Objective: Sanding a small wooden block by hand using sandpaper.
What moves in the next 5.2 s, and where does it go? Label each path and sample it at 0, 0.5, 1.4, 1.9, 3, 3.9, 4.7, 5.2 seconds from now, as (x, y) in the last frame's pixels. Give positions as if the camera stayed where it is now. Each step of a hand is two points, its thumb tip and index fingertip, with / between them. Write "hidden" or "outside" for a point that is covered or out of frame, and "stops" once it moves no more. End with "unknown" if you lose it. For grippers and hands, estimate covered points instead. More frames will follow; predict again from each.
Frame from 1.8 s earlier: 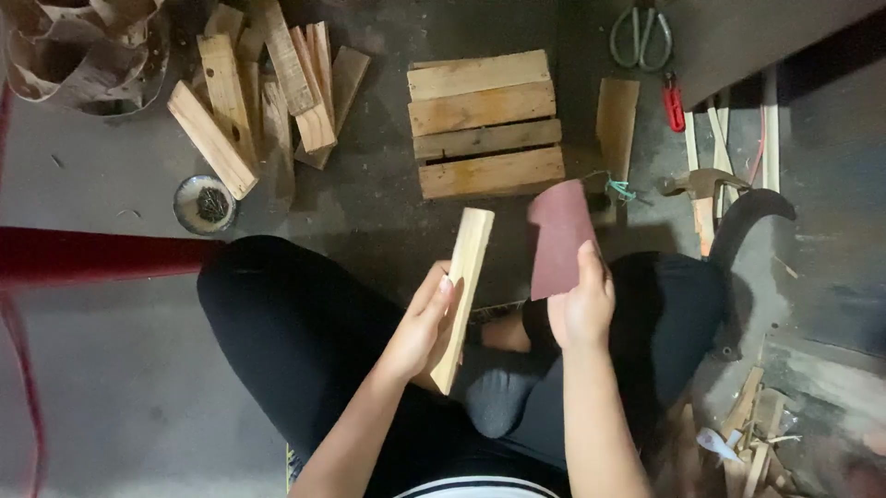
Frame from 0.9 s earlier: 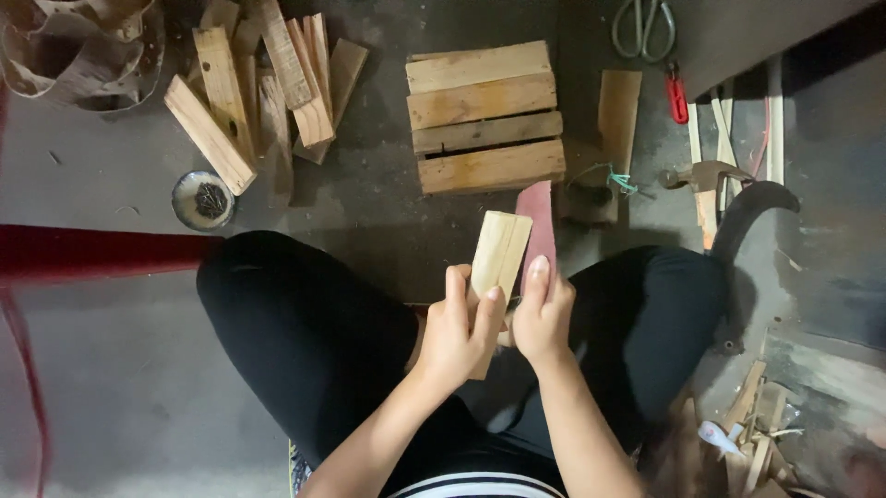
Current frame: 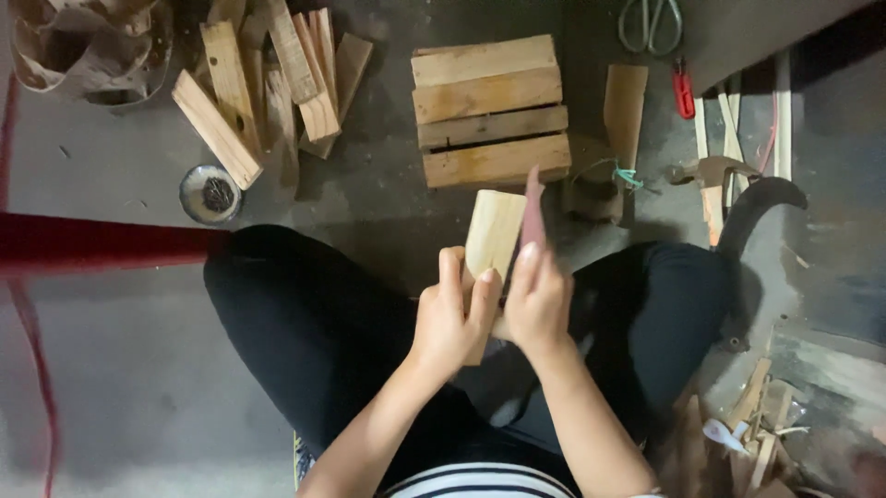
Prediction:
maroon sandpaper sheet: (533, 224) (547, 226) (548, 209) (563, 194) (545, 226) (576, 230) (545, 235) (571, 219)
pale narrow wooden block: (489, 270) (466, 293) (466, 288) (474, 301) (491, 273) (482, 280) (497, 270) (474, 275)
left hand: (491, 278)/(473, 259) (464, 278)/(475, 266) (465, 277)/(475, 263) (469, 291)/(482, 278) (485, 285)/(477, 265) (480, 273)/(486, 266) (493, 283)/(478, 264) (476, 268)/(473, 257)
right hand: (528, 234)/(521, 186) (563, 255)/(539, 250) (559, 244)/(541, 243) (592, 205)/(580, 186) (561, 233)/(540, 223) (582, 269)/(565, 264) (557, 228)/(543, 220) (581, 235)/(565, 231)

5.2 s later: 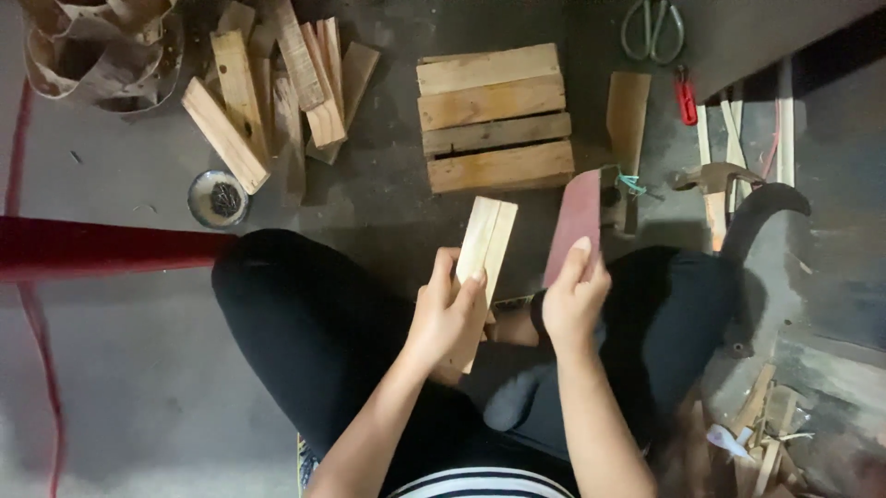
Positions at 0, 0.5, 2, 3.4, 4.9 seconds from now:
maroon sandpaper sheet: (576, 225) (550, 229) (539, 239) (508, 254) (569, 209)
pale narrow wooden block: (479, 281) (487, 283) (279, 75) (286, 109) (286, 109)
wider wooden block with grain streaks: (226, 136) (226, 136) (226, 136) (196, 105) (510, 251)
left hand: (481, 274)/(478, 263) (485, 289)/(485, 272) (298, 94)/(266, 74) (223, 115)/(190, 139) (505, 301)/(475, 227)
right hand: (586, 242)/(570, 237) (557, 228)/(548, 215) (574, 222)/(545, 220) (499, 272)/(507, 264) (577, 213)/(574, 191)

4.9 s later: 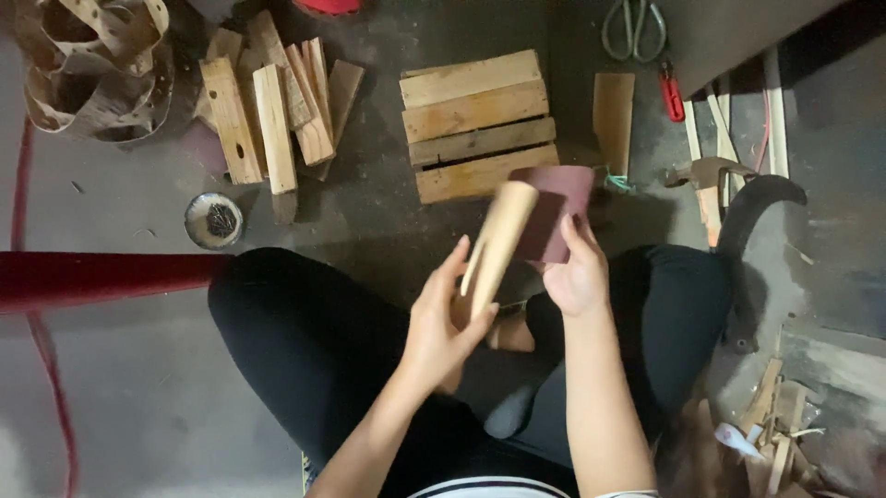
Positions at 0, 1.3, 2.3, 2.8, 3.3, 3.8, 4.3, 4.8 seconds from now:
maroon sandpaper sheet: (556, 210) (558, 210) (555, 201) (573, 205) (571, 189) (556, 199) (603, 157) (542, 242)
wider wooden block with grain streaks: (494, 256) (516, 269) (501, 253) (493, 263) (494, 268) (486, 278) (469, 278) (488, 251)
left hand: (494, 305)/(461, 234) (523, 316)/(522, 268) (504, 304)/(514, 254) (497, 304)/(475, 222) (492, 311)/(498, 252) (475, 313)/(489, 253) (450, 311)/(475, 251) (496, 305)/(459, 233)
right hand: (564, 214)/(561, 192) (554, 207)/(547, 196) (568, 213)/(562, 196) (614, 194)/(579, 177) (595, 205)/(592, 183) (561, 223)/(538, 166) (635, 158)/(625, 136) (521, 223)/(529, 203)

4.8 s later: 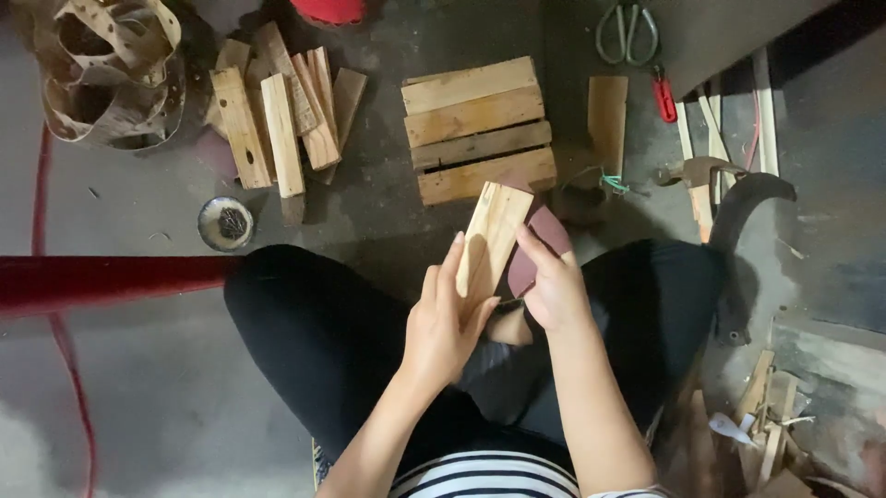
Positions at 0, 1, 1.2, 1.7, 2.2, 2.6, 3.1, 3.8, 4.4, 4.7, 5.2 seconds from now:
maroon sandpaper sheet: (539, 242) (544, 219) (542, 232) (556, 241) (551, 248) (544, 237) (570, 226) (549, 227) (544, 227) (560, 229) (542, 252)
wider wooden block with grain streaks: (487, 252) (479, 275) (482, 273) (488, 279) (485, 304) (483, 300) (468, 291) (465, 285) (463, 283) (451, 276) (415, 215)
left hand: (496, 303)/(460, 235) (475, 304)/(481, 279) (478, 303)/(483, 280) (480, 312)/(490, 287) (479, 334)/(488, 323) (480, 321)/(496, 301) (468, 305)/(478, 290) (459, 302)/(475, 282) (458, 304)/(475, 280) (448, 291)/(457, 260) (406, 230)/(420, 209)
right hand: (519, 225)/(526, 206) (545, 198)/(547, 195) (547, 250)/(538, 238) (572, 231)/(562, 225) (574, 235)/(550, 225) (546, 254)/(544, 214) (581, 245)/(574, 215) (547, 236)/(545, 191) (541, 235)/(536, 191) (565, 238)/(565, 227) (553, 243)/(556, 231)

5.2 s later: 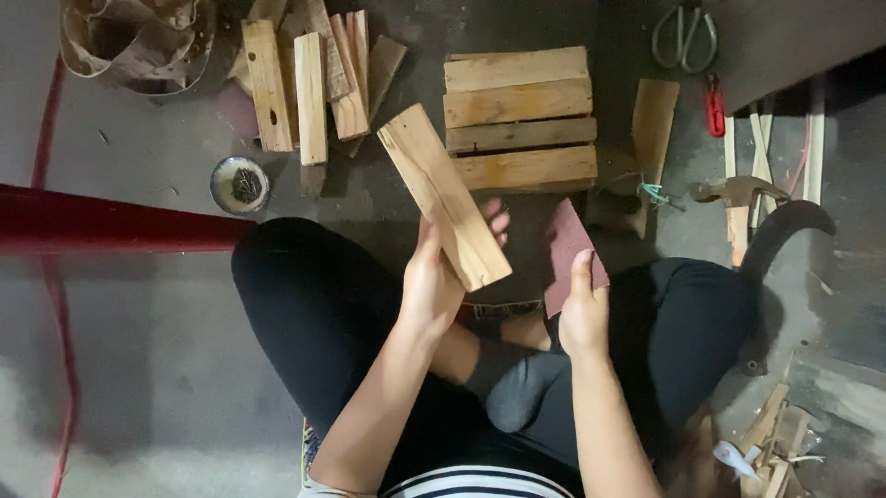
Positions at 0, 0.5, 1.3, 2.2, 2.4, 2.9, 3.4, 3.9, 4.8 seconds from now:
maroon sandpaper sheet: (570, 253) (564, 257) (577, 242) (573, 212) (566, 212) (569, 214) (620, 201) (592, 219) (577, 221)
wider wooden block with grain streaks: (444, 198) (444, 214) (493, 246) (516, 272) (520, 265) (524, 266) (522, 285) (508, 284) (515, 276)
left hand: (435, 212)/(449, 192) (455, 203)/(444, 203) (483, 231)/(502, 223) (513, 270)/(533, 239) (516, 271)/(533, 241) (516, 273)/(534, 248) (513, 281)/(545, 254) (498, 275)/(541, 260) (509, 277)/(537, 252)
right hand: (585, 245)/(586, 233) (571, 254)/(576, 239) (593, 233)/(592, 225) (549, 245)/(559, 203) (542, 243)/(553, 204) (550, 240)/(558, 202) (620, 216)/(620, 183) (577, 261)/(570, 219) (545, 256)/(551, 218)

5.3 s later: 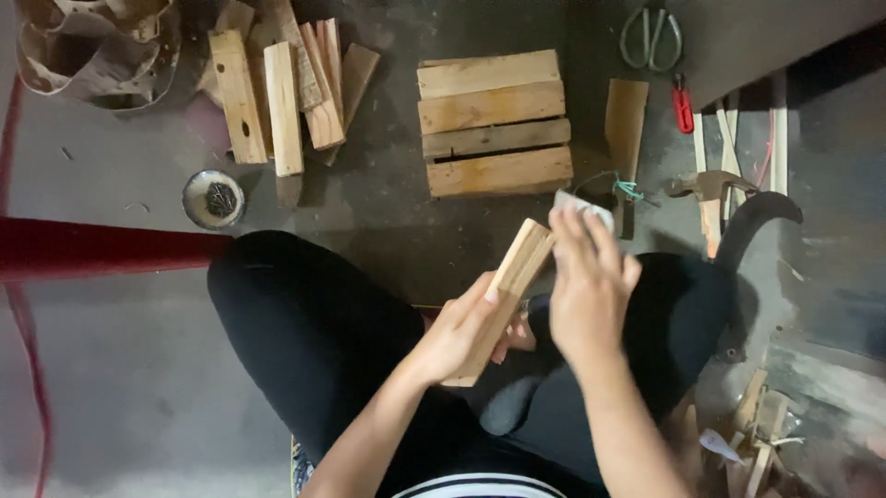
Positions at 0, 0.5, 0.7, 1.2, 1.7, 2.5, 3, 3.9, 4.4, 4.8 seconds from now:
maroon sandpaper sheet: (579, 219) (587, 219) (601, 220) (593, 208) (602, 201) (574, 234) (588, 228) (576, 235) (581, 232) (592, 230)
wider wooden block with grain streaks: (501, 299) (493, 302) (492, 296) (471, 288) (443, 253) (518, 260) (520, 263) (512, 261) (514, 267) (519, 268)
left hand: (493, 289)/(530, 277) (477, 293)/(519, 275) (476, 291)/(518, 275) (453, 284)/(495, 267) (439, 253)/(443, 239) (519, 293)/(516, 239) (527, 303)/(520, 247) (523, 293)/(511, 238) (528, 303)/(517, 248) (528, 302)/(526, 250)
right hand: (558, 249)/(552, 213) (571, 254)/(558, 224) (582, 261)/(561, 232) (588, 246)/(563, 216) (601, 210)/(597, 172) (587, 241)/(574, 208) (582, 248)/(590, 203) (565, 253)/(575, 207) (569, 253)/(581, 208) (580, 247)/(595, 199)

